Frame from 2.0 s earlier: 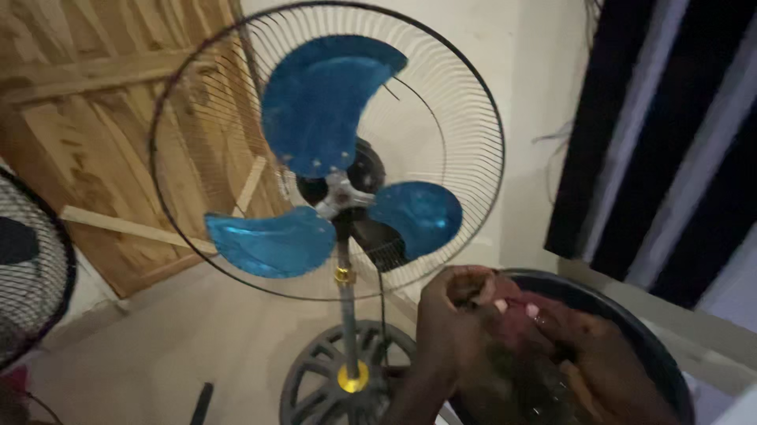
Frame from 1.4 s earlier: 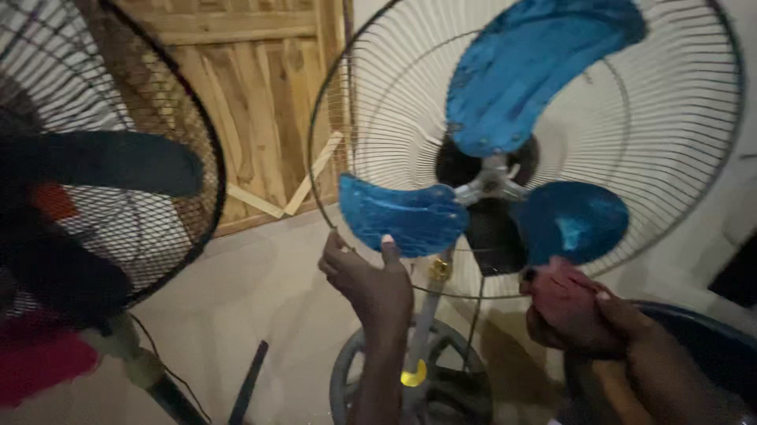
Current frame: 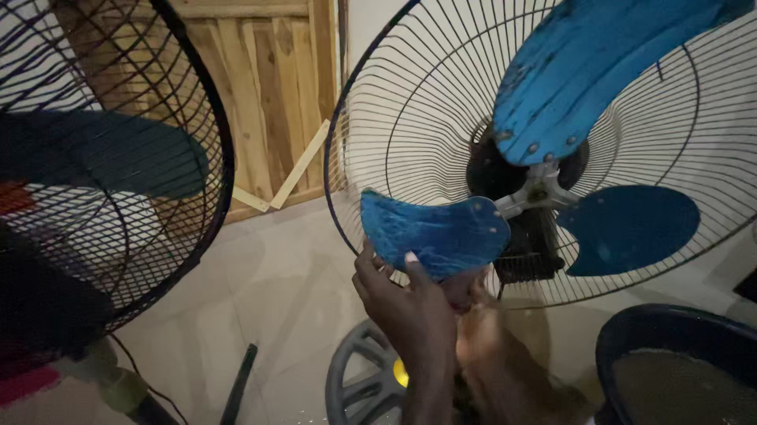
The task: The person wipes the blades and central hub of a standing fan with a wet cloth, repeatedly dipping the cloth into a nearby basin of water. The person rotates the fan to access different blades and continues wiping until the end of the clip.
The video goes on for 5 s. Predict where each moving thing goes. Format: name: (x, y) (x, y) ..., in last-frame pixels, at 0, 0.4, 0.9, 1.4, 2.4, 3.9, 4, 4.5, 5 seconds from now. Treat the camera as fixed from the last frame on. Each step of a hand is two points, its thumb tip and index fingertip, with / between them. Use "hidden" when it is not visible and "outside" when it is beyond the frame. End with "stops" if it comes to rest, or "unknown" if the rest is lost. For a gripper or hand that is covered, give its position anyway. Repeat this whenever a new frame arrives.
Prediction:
dark red cloth: (459, 289) (445, 288) (515, 270) (480, 300) (535, 234) (384, 218) (375, 218) (377, 206) (420, 187)
standing fan with blue blades: (538, 194) (548, 184) (551, 188) (541, 196) (548, 185) (560, 186) (554, 189) stops
left hand: (410, 258)/(372, 241) (394, 250)/(384, 248) (389, 248)/(389, 269) (394, 270)/(397, 290) (396, 243)/(435, 264) (397, 245)/(414, 228) (393, 250)/(409, 232) (375, 246)/(406, 231) (375, 245)/(412, 248)
right hand: (478, 272)/(448, 259) (441, 287)/(413, 279) (555, 258)/(531, 238) (499, 275)/(499, 286) (528, 265)/(521, 226) (381, 249)/(380, 240) (383, 249)/(385, 239) (391, 223)/(394, 208) (435, 161)/(421, 168)

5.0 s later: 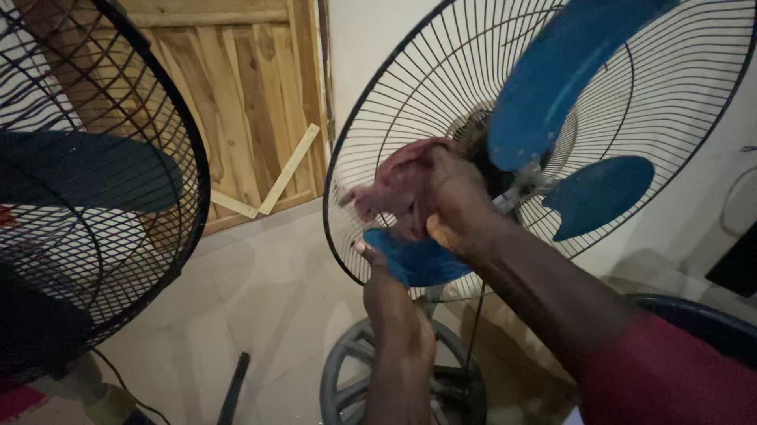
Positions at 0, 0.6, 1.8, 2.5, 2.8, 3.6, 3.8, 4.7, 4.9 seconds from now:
dark red cloth: (400, 189) (463, 268) (524, 268) (457, 317) (439, 265) (452, 272) (457, 277) (491, 306) (477, 253)
standing fan with blue blades: (525, 187) (530, 182) (526, 186) (520, 186) (520, 187) (531, 184) (528, 183) (534, 183) (517, 167)
left hand: (357, 247)/(395, 249) (372, 233)/(393, 260) (390, 257)/(401, 262) (404, 268)/(411, 264) (421, 281)/(431, 283) (463, 281)/(457, 266) (458, 235)/(437, 216) (409, 210)/(408, 192) (395, 220)/(380, 204)
right hand: (413, 163)/(400, 170) (485, 243)/(456, 234) (544, 234)/(525, 245) (481, 286)/(466, 272) (450, 283)/(440, 268) (468, 289)/(444, 292) (465, 282)/(448, 289) (499, 274)/(475, 264) (493, 236)/(481, 221)

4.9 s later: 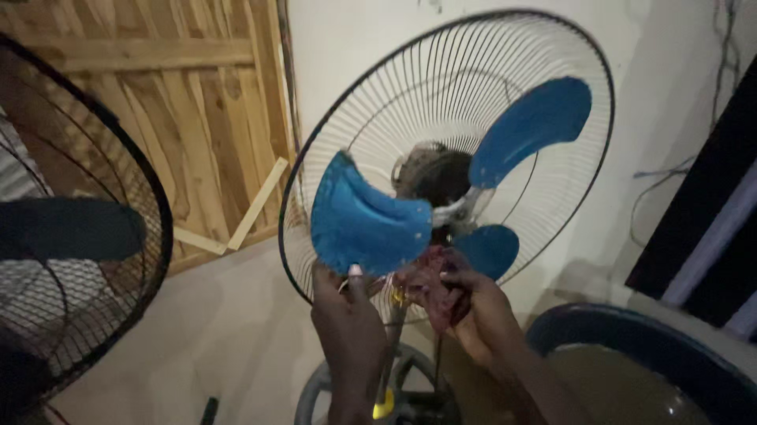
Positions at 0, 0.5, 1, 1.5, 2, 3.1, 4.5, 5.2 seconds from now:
dark red cloth: (435, 287) (438, 286) (434, 283) (378, 328) hidden (466, 326) (393, 306) (408, 321)
standing fan with blue blades: (457, 214) (472, 225) (474, 225) (472, 230) (469, 230) (473, 225) (469, 220) (476, 225)
left hand: (355, 263)/(343, 249) (338, 262)/(316, 225) (337, 277)/(329, 263) (350, 295)/(343, 298) (359, 315)/(345, 317) (348, 297)/(328, 255) (383, 333)/(376, 315) (420, 339)/(409, 330)
right hand: (448, 271)/(437, 258) (457, 267)/(439, 245) (449, 238)/(431, 227) (388, 291)/(382, 283) (387, 303)/(387, 305) (489, 308)/(472, 295) (410, 306)/(393, 299) (435, 308)/(402, 332)

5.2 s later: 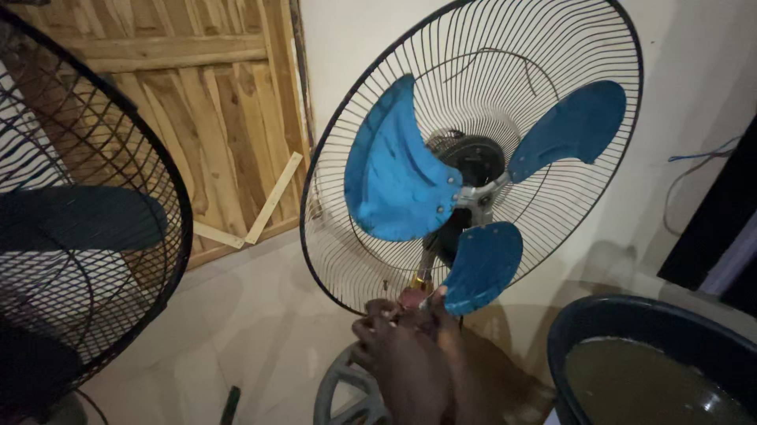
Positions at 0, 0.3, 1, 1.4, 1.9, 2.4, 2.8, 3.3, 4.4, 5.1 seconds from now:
dark red cloth: (413, 302) (431, 341) (537, 234) (490, 217) (476, 233) (425, 232) (412, 252) (448, 339) (443, 331) (452, 345)
standing fan with blue blades: (481, 199) (483, 201) (471, 199) (459, 197) (449, 211) (459, 209) (461, 215) (455, 200) (468, 203) (448, 201)
left hand: (425, 320)/(414, 311) (422, 285)/(388, 255) (415, 293)/(386, 279) (421, 301)/(392, 282) (396, 291)/(393, 285) (411, 306)/(369, 278) (398, 305)/(362, 274) (415, 321)/(385, 286) (455, 350)/(445, 329) (406, 324)/(399, 320)
right hand: (440, 288)/(406, 313) (435, 297)/(411, 311) (561, 222)/(536, 214) (469, 234)/(462, 224) (446, 271)/(444, 250) (444, 271)/(441, 231) (452, 281)/(444, 270) (446, 298)/(432, 315) (466, 299)/(436, 315) (471, 319)/(446, 327)

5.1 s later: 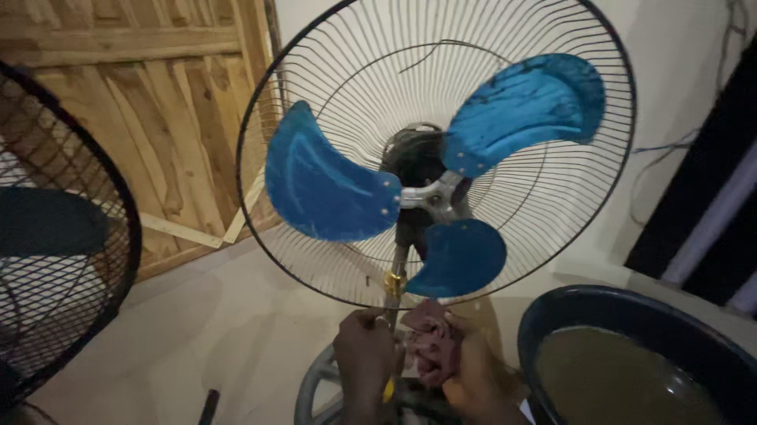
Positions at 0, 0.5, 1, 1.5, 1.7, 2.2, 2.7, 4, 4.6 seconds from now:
dark red cloth: (431, 342) (563, 340) (632, 419) outside outside (666, 404) (663, 389) (691, 385) (654, 379)
left hand: (384, 322)/(378, 319) (548, 323)/(519, 322) (595, 376)/(585, 391) (628, 402)/(615, 396) (625, 410)/(607, 405) (658, 370)/(640, 375) (666, 349)/(640, 363) (691, 354)/(662, 364) (679, 377)/(685, 369)
right hand: (449, 316)/(424, 325) (584, 311)/(554, 301) (671, 383)/(651, 381) (652, 415)/(656, 406) (650, 421)/(659, 415) (683, 358)/(671, 380) (684, 366)/(680, 365) (705, 354)/(646, 350) (645, 351)/(637, 345)

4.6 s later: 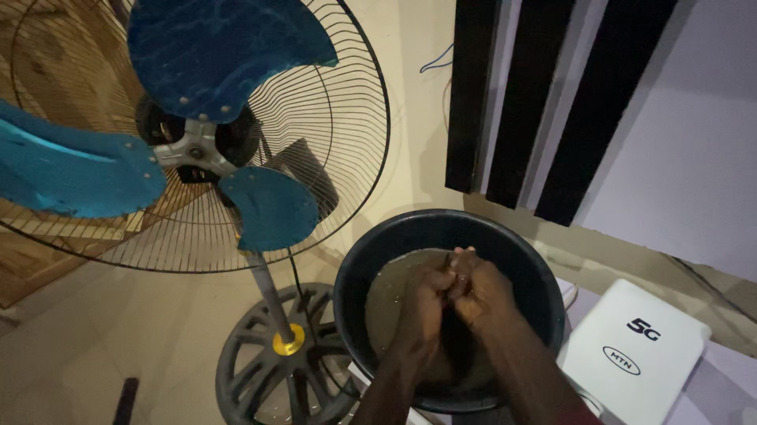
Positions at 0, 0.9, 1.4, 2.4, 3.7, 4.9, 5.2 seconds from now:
dark red cloth: (458, 279) (455, 276) (450, 257) (451, 267) (419, 248) (239, 258) (226, 225)
standing fan with blue blades: (196, 152) (196, 152) (196, 152) (196, 152) (196, 152) (159, 160) (180, 158)
left hand: (453, 274)/(467, 266) (464, 274)/(451, 260) (442, 258)/(431, 257) (450, 261)/(439, 245) (411, 251)/(402, 246) (77, 223)/(31, 202) (123, 253)/(103, 238)
right hand: (465, 256)/(461, 252) (462, 254)/(458, 251) (465, 230)/(444, 229) (456, 246)/(447, 238) (440, 232)/(424, 217) (248, 238)/(247, 227) (236, 202)/(229, 198)

